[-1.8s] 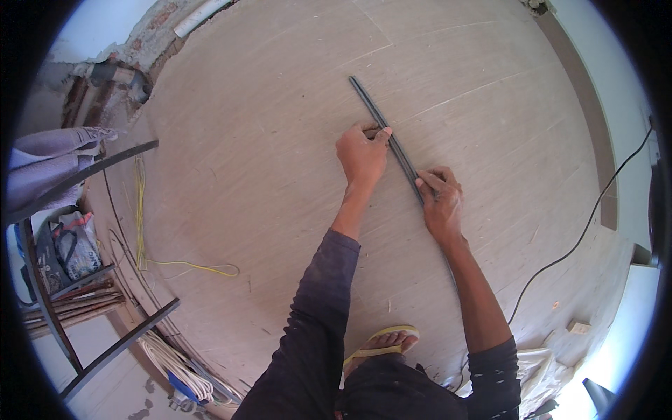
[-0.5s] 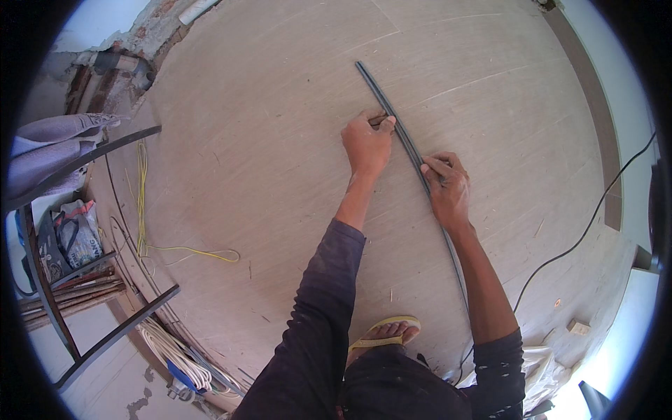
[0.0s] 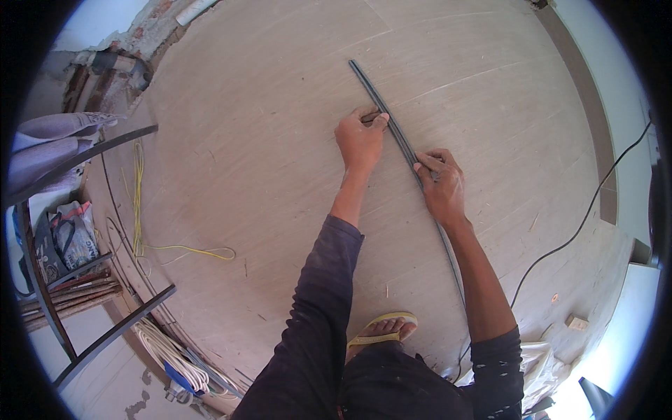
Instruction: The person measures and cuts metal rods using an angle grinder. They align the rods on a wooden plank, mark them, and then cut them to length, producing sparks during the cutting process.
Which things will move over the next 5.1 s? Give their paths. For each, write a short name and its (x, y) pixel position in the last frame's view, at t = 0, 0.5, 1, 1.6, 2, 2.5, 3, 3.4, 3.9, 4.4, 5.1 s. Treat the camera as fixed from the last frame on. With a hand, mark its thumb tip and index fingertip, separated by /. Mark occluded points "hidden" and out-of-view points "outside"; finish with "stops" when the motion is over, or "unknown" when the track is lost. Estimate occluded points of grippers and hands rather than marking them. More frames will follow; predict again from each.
shorter steel rod: (415, 162) (415, 160) (394, 153) (461, 320) (476, 354) (482, 380) (482, 380) (483, 376) (475, 369) stops
longer steel rod: (456, 271) (458, 271) (398, 174) (483, 379) (486, 394) (486, 396) (486, 396) (486, 397) (482, 388) stops
tiny orange brick chip: hidden hidden hidden hidden (476, 396) (473, 396) (475, 398) (470, 413) (483, 411) stops
left hand: (384, 116)/(374, 112) (387, 118)/(375, 113) (356, 125)/(346, 115) (498, 257)/(491, 221) (512, 394)/(520, 373) outside outside/(473, 416) (482, 406)/(487, 399) (482, 398)/(485, 389) (482, 398)/(482, 391) (483, 398)/(487, 389)
right hand: (419, 165)/(419, 154) (418, 169)/(421, 156) (420, 187)/(427, 167) (505, 391)/(502, 395) (459, 415)/(461, 412) (465, 389)/(467, 386) (469, 391)/(471, 388) (465, 405)/(464, 402) (479, 405)/(480, 402) (480, 401)/(482, 399) (482, 402)/(485, 400)

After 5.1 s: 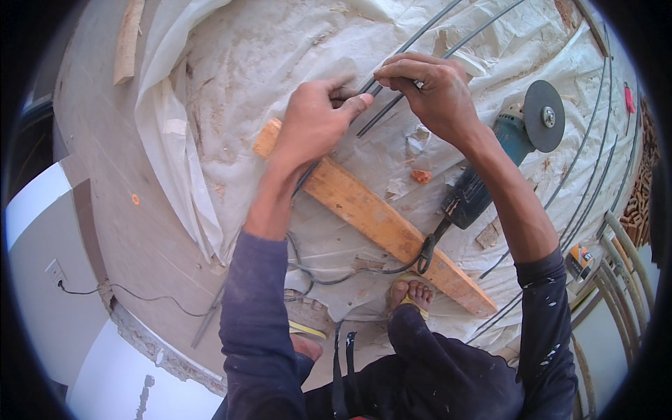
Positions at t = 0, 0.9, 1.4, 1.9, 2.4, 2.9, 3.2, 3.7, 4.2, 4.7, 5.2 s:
shorter steel rod: (299, 188) (284, 203) stops
left hand: (364, 98)/(348, 81) (335, 139)/(333, 121) stops

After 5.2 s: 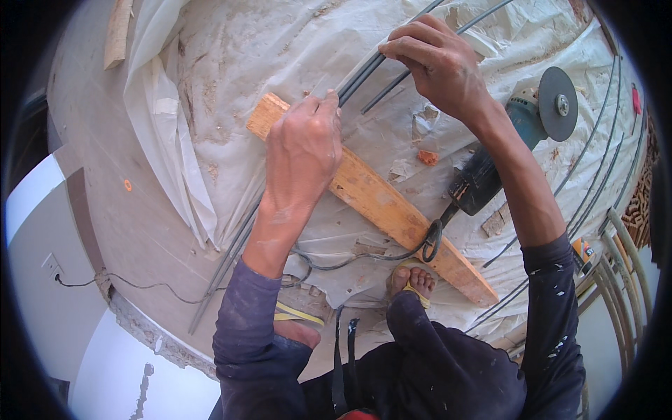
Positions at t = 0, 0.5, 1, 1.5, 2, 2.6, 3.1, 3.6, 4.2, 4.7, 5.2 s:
shorter steel rod: (278, 185) (278, 185) (277, 184) (277, 185) (280, 186) (275, 218) (342, 325) (409, 339) (481, 341) (310, 350) (149, 94)
longer steel rod: (370, 60) (366, 62) (364, 64) (366, 64) (374, 59) (389, 59) (365, 102) stops
tiny orange brick chip: (382, 50) (385, 54) (382, 53) (387, 56) (398, 47) (466, 191) (493, 213) hidden hidden hidden hidden
left hand: (336, 114)/(333, 96) (334, 114)/(332, 97) (334, 114)/(332, 96) (334, 114)/(333, 96) (335, 113)/(333, 96) (327, 134)/(319, 126) (411, 238)/(405, 233) (583, 233)/(573, 220) (310, 319)/(306, 310) (282, 282)/(284, 257) (163, 71)/(164, 76)
right hand: (396, 51)/(385, 48) (403, 53)/(387, 49) (406, 53)/(386, 48) (409, 54)/(389, 50) (419, 43)/(402, 40) (475, 195)/(477, 190) (492, 236)/(496, 225) (357, 302)/(350, 275) (628, 215)/(618, 173) (412, 216)/(414, 194) (420, 145)/(418, 144)

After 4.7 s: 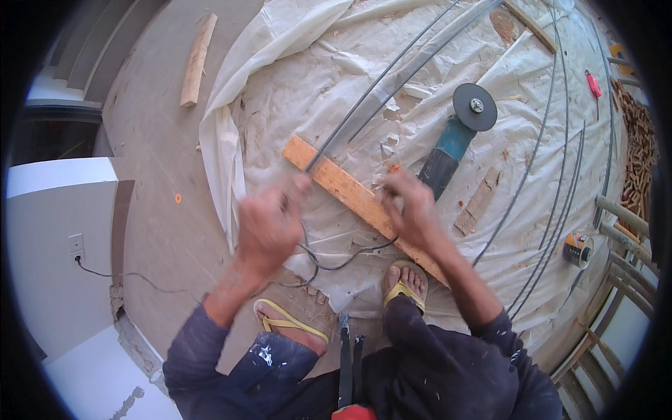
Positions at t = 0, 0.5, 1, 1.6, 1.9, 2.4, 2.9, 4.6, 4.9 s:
shorter steel rod: (304, 184) (230, 117) (254, 137) (252, 157) stops
longer steel rod: (345, 121) (345, 121) (345, 121) (336, 115) (335, 118) (329, 125) (328, 128) stops
orange brick chunk: (394, 168) (394, 168) (394, 168) (374, 107) (363, 103) stops
left hand: (297, 178)/(300, 180) (239, 109)/(236, 114) (261, 132)/(256, 134) (332, 140)/(328, 136) (334, 144)/(332, 144) stops
right hand: (384, 196)/(384, 182) (395, 168)/(395, 168) (400, 163)/(401, 158) (375, 112)/(376, 106) (365, 106)/(366, 102) (365, 108)/(362, 95) stops

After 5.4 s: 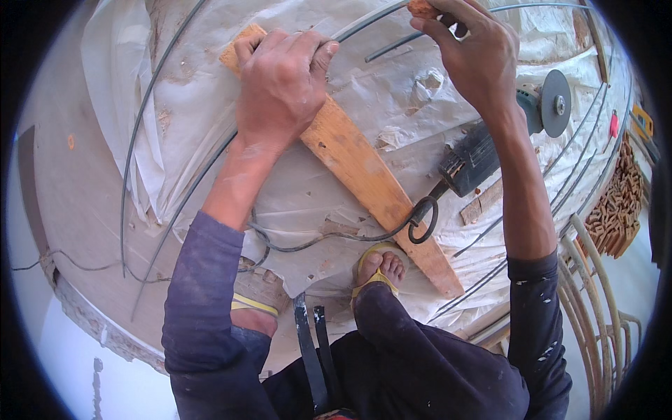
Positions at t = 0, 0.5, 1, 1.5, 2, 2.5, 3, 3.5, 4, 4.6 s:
longer steel rod: (349, 34) (350, 34) (351, 34) (350, 34) (350, 34) (351, 34) (347, 33) (341, 34) (339, 53) (327, 52)
orange brick chunk: (421, 8) (414, 4) (426, 23) (418, 9) (418, 4) (417, 5) (518, 164) (511, 213) stops
orange-brown wooden plank: (358, 168) (358, 168) (358, 168) (358, 168) (358, 168) (358, 168) (358, 168) (358, 168) (373, 169) (366, 162)
left hand: (338, 48)/(324, 49) (339, 49)/(325, 50) (338, 50)/(325, 49) (339, 49)/(324, 49) (336, 50)/(323, 52) (334, 49)/(321, 52) (332, 49)/(322, 46) (246, 123)/(231, 126) (230, 160)/(220, 175) (218, 176)/(213, 184)
right hand: (424, 21)/(424, 7) (412, 13)/outside (425, 32)/(428, 16) (415, 11)/outside (418, 13)/outside (414, 16)/(418, 3) (510, 172)/(520, 157) (458, 202)/(472, 182) (399, 235)/(423, 202) (395, 225)/(419, 192)

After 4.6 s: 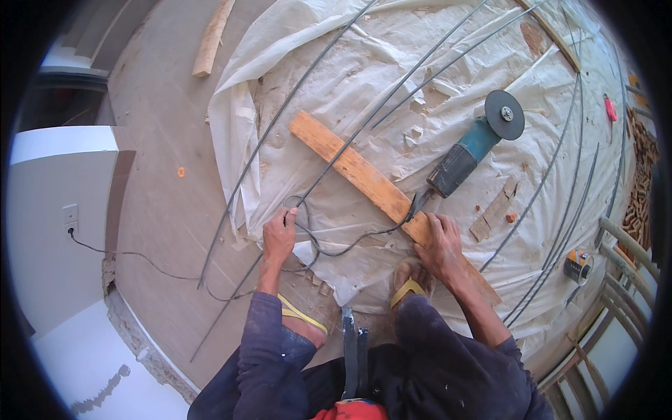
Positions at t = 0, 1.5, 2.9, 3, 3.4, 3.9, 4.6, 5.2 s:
longer steel rod: (357, 132) (372, 117) stops
teal angle grinder: (475, 144) (418, 170) (451, 197) (459, 202) (469, 195) (469, 193) (471, 188) (458, 185)
left hand: (295, 209)/(290, 218) (388, 339)/(394, 256) (440, 266)/(421, 228) (448, 266)/(427, 228) (461, 260)/(436, 221) (470, 258)/(442, 216) (473, 254)/(439, 218) (465, 253)/(446, 214)
right hand: (419, 245)/(431, 215) (448, 241)/(382, 184) (484, 207)/(443, 189) (490, 212)/(452, 194) (498, 201)/(460, 188) (495, 194)/(458, 186) (493, 189)/(457, 183) (488, 183)/(450, 177)

